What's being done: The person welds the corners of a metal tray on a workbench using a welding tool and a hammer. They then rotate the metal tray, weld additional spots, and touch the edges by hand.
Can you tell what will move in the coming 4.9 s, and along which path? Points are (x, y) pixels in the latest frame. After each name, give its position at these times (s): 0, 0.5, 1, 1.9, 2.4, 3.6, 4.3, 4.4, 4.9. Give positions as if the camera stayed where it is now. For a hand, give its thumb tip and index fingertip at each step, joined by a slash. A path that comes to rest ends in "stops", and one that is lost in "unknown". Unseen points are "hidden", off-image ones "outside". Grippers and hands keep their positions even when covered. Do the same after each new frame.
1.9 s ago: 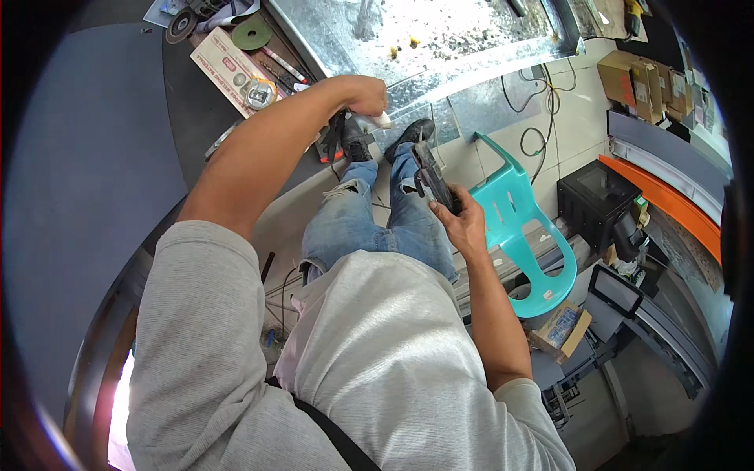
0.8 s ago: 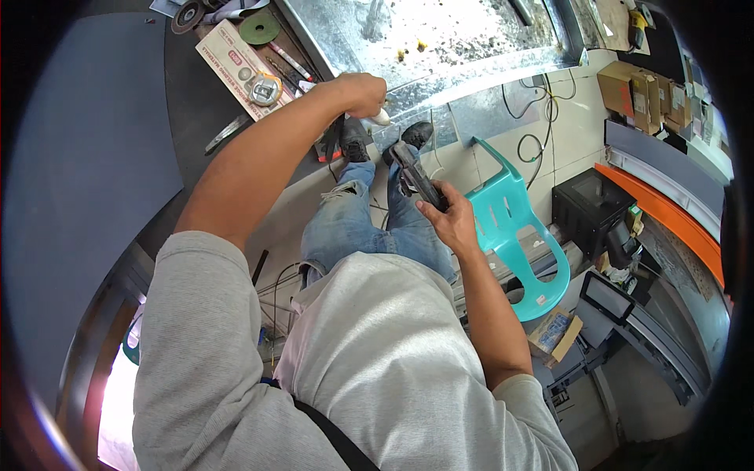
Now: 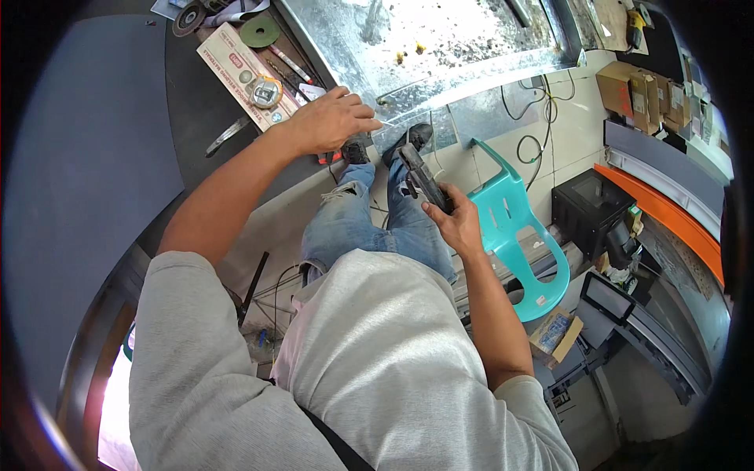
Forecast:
black welding electrode holder: (425, 180) (421, 180) (422, 181) (426, 179) (420, 180) hidden (452, 181) stops
left hand: (354, 128)/(377, 124) (354, 130)/(386, 124) (357, 134)/(382, 123) (360, 113)/(364, 109) (357, 114)/(363, 108) (367, 109)/(368, 103) (373, 120)/(367, 107) stops
right hand: (425, 207)/(437, 189) (421, 207)/(431, 188) (424, 207)/(433, 188) (426, 205)/(438, 188) (421, 204)/(432, 186) (427, 198)/(433, 180) (447, 207)/(458, 191) stops

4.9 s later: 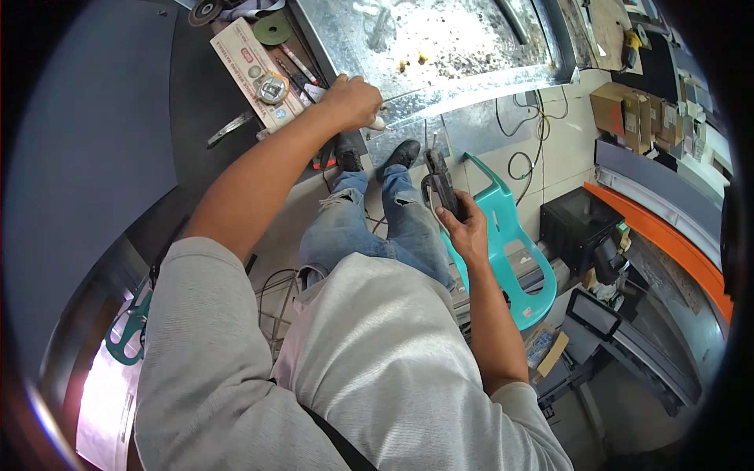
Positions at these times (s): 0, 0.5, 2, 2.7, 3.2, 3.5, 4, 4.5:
black welding electrode holder: (443, 185) (432, 178) (399, 157) (395, 158) (460, 166) (497, 180) (509, 249) (525, 216)
left hand: (368, 121)/(365, 112) (382, 195)/(379, 186) (390, 201)/(392, 176) (392, 194)/(397, 179) (382, 220)/(385, 213) (370, 218)/(375, 211) (362, 182)/(368, 175) (203, 125)/(204, 32)
right hand: (437, 209)/(446, 195) (426, 194)/(426, 191) (392, 175)/(396, 180) (391, 175)/(391, 175) (447, 187)/(450, 182) (484, 193)/(486, 194) (497, 251)/(500, 252) (516, 223)/(516, 227)

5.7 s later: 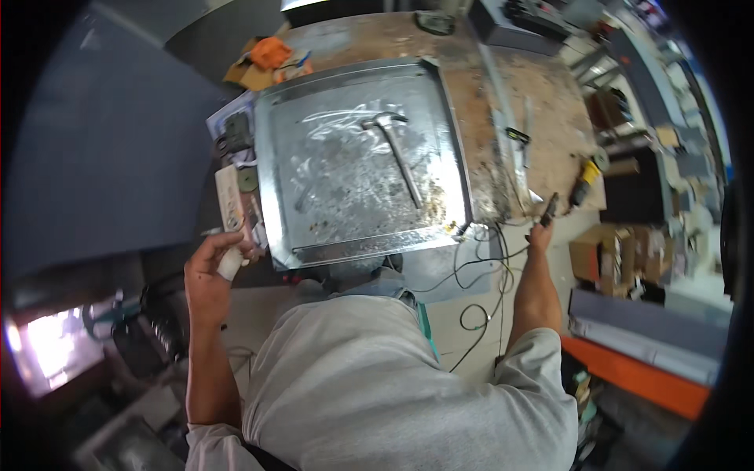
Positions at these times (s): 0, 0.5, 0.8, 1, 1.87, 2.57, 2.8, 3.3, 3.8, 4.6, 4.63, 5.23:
black welding electrode holder: (548, 213) (540, 187) stops
left hand: (234, 256)/(236, 239) outside unknown
right hand: (532, 218)/(539, 208) (559, 164)/(565, 160) (673, 331)/(672, 309) (638, 436)/(648, 416) (322, 298)/(318, 287) (417, 274)/(425, 271) (406, 273)/(411, 267) (400, 266)/(404, 259) (400, 281)/(404, 274) unknown

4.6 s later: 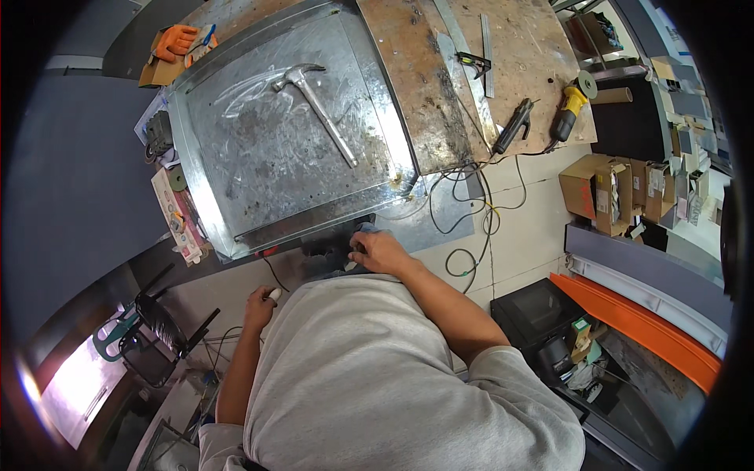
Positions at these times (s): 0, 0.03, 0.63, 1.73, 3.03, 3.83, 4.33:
left hand: (273, 299)/(274, 290) (273, 299)/(274, 290) (277, 305)/(278, 296) (302, 321)/(300, 318) (334, 272)/(323, 260) (319, 268)/(309, 262) (333, 252)/(327, 242)

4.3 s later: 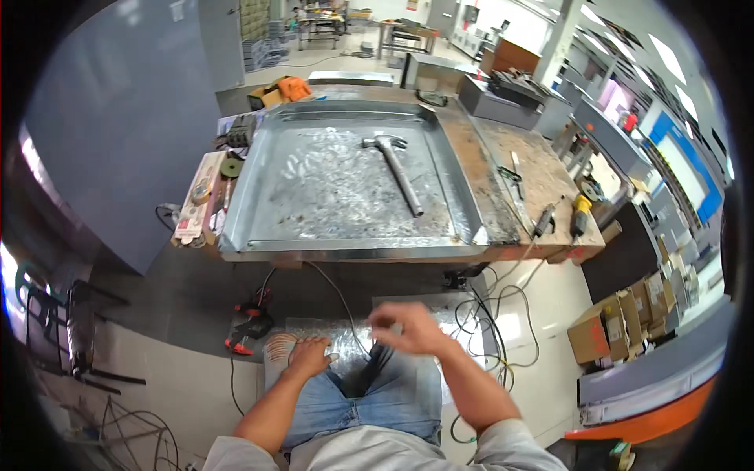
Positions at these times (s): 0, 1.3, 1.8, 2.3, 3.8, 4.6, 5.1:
steel claw hammer: (398, 171) (501, 184) (494, 195) stops
right hand: (373, 336)/(374, 321) (509, 210)/(512, 219) (524, 202)/(524, 200) (388, 324)/(393, 313) (379, 329)/(385, 324) stops

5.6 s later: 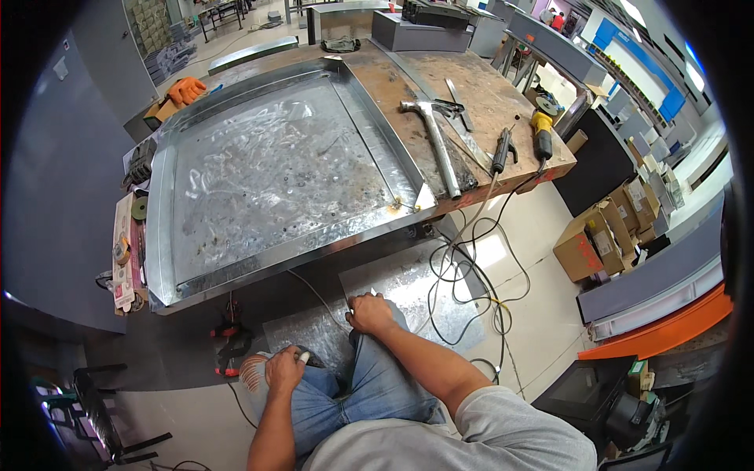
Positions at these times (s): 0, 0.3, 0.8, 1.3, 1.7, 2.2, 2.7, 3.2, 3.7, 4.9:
left hand: (301, 361)/(298, 353) (301, 362)/(297, 353) (304, 360)/(300, 352) (314, 350)/(306, 348) (315, 351)/(309, 348) (345, 338)/(337, 331) (335, 331)/(329, 327) (340, 329)/(333, 324) stops
right hand: (349, 314)/(356, 307) (349, 315)/(356, 308) (351, 314)/(360, 306) (358, 312)/(365, 303) (361, 309)/(368, 302) (369, 306)/(375, 300) stops

